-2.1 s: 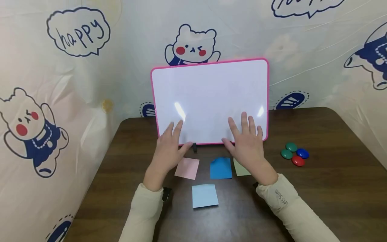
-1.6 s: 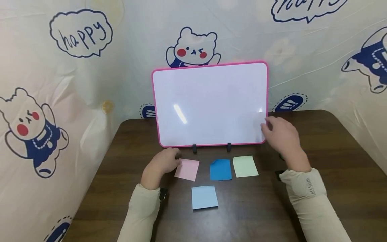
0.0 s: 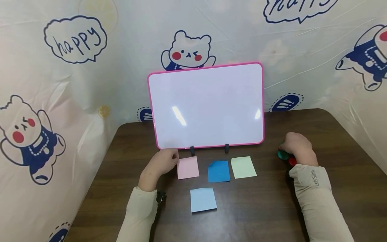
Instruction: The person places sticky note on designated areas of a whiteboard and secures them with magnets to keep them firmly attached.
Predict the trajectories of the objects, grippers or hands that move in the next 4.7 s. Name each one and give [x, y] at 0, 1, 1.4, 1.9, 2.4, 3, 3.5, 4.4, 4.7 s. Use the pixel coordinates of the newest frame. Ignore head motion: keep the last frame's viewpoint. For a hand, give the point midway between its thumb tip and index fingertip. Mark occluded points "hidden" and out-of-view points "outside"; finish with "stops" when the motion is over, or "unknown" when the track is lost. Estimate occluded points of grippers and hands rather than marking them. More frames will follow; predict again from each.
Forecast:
pink sticky note: [188, 167] [188, 160] [186, 157] [179, 143] [172, 131] [172, 121] [172, 110] [171, 96] [172, 93]
round green magnet: hidden [280, 125] [277, 121] [270, 117] [257, 115] [242, 113] [236, 111] [223, 106] [214, 103]
left hand: [172, 161] [172, 155] [171, 147] [162, 136] [154, 125] [155, 114] [154, 104] [154, 87] [156, 84]
right hand: [279, 148] [273, 123] [271, 119] [263, 116] [250, 115] [235, 114] [230, 112] [218, 107] [209, 104]

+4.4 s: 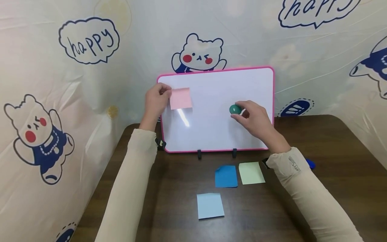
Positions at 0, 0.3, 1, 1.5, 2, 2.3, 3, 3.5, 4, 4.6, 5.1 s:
round green magnet: [235, 110] [227, 107] [199, 96] [192, 88] [188, 89] [185, 89] [177, 89] stops
right hand: [228, 111] [219, 107] [191, 97] [184, 89] [180, 91] [177, 91] [169, 90] stops

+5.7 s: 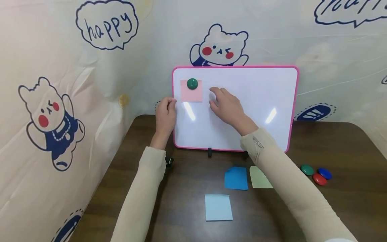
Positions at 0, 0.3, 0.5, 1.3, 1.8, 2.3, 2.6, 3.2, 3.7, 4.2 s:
light blue sticky note: [218, 207] [218, 207] [218, 207] [218, 207] [220, 206] [221, 204] [220, 196] [213, 174] [217, 153] [218, 143]
round green magnet: [307, 170] [307, 170] [307, 170] [307, 170] hidden hidden hidden hidden hidden [306, 149]
left hand: [169, 102] [174, 109] [181, 122] [207, 189] [208, 191] [206, 192] [207, 185] [204, 162] [205, 142] [203, 133]
right hand: [204, 95] [217, 104] [235, 114] [297, 156] unknown

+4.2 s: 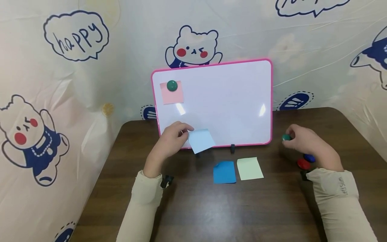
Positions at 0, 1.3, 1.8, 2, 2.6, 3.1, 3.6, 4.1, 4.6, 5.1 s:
light blue sticky note: [201, 141] [201, 126] [205, 117] [205, 115] [206, 108] [204, 98] [199, 94] [199, 90] [199, 90] [195, 93]
round green magnet: [287, 138] [264, 118] [247, 116] [244, 114] [232, 109] [228, 107] [227, 103] [221, 99] [207, 89] [196, 84]
left hand: [185, 133] [188, 115] [189, 107] [188, 106] [188, 98] [187, 87] [182, 77] stops
right hand: [280, 139] [257, 119] [240, 118] [237, 116] [224, 111] [221, 109] [219, 105] [214, 101] [201, 92] [190, 84]

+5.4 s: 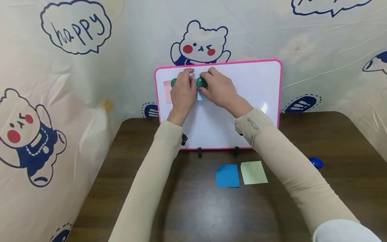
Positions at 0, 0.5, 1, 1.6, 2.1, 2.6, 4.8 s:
left hand: [189, 73] [189, 74] [189, 74] [190, 74] [190, 74] [186, 79] [216, 160]
right hand: [195, 82] [196, 81] [196, 82] [196, 82] [196, 82] [200, 81] [302, 170]

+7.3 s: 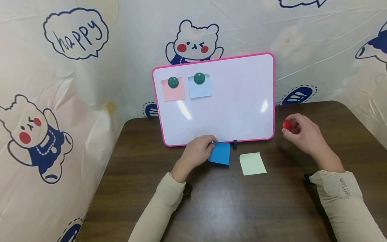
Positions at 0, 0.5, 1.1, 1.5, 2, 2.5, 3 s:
dark blue sticky note: [220, 153] [219, 153] [219, 152] [218, 150] [220, 137] [223, 120] [222, 114]
round red magnet: [288, 125] [287, 123] [288, 121] [286, 120] [279, 114] [271, 108] [262, 104]
left hand: [211, 145] [211, 144] [209, 143] [208, 141] [208, 128] [208, 113] [208, 103]
right hand: [281, 126] [280, 125] [281, 122] [279, 120] [272, 115] [264, 110] [254, 107]

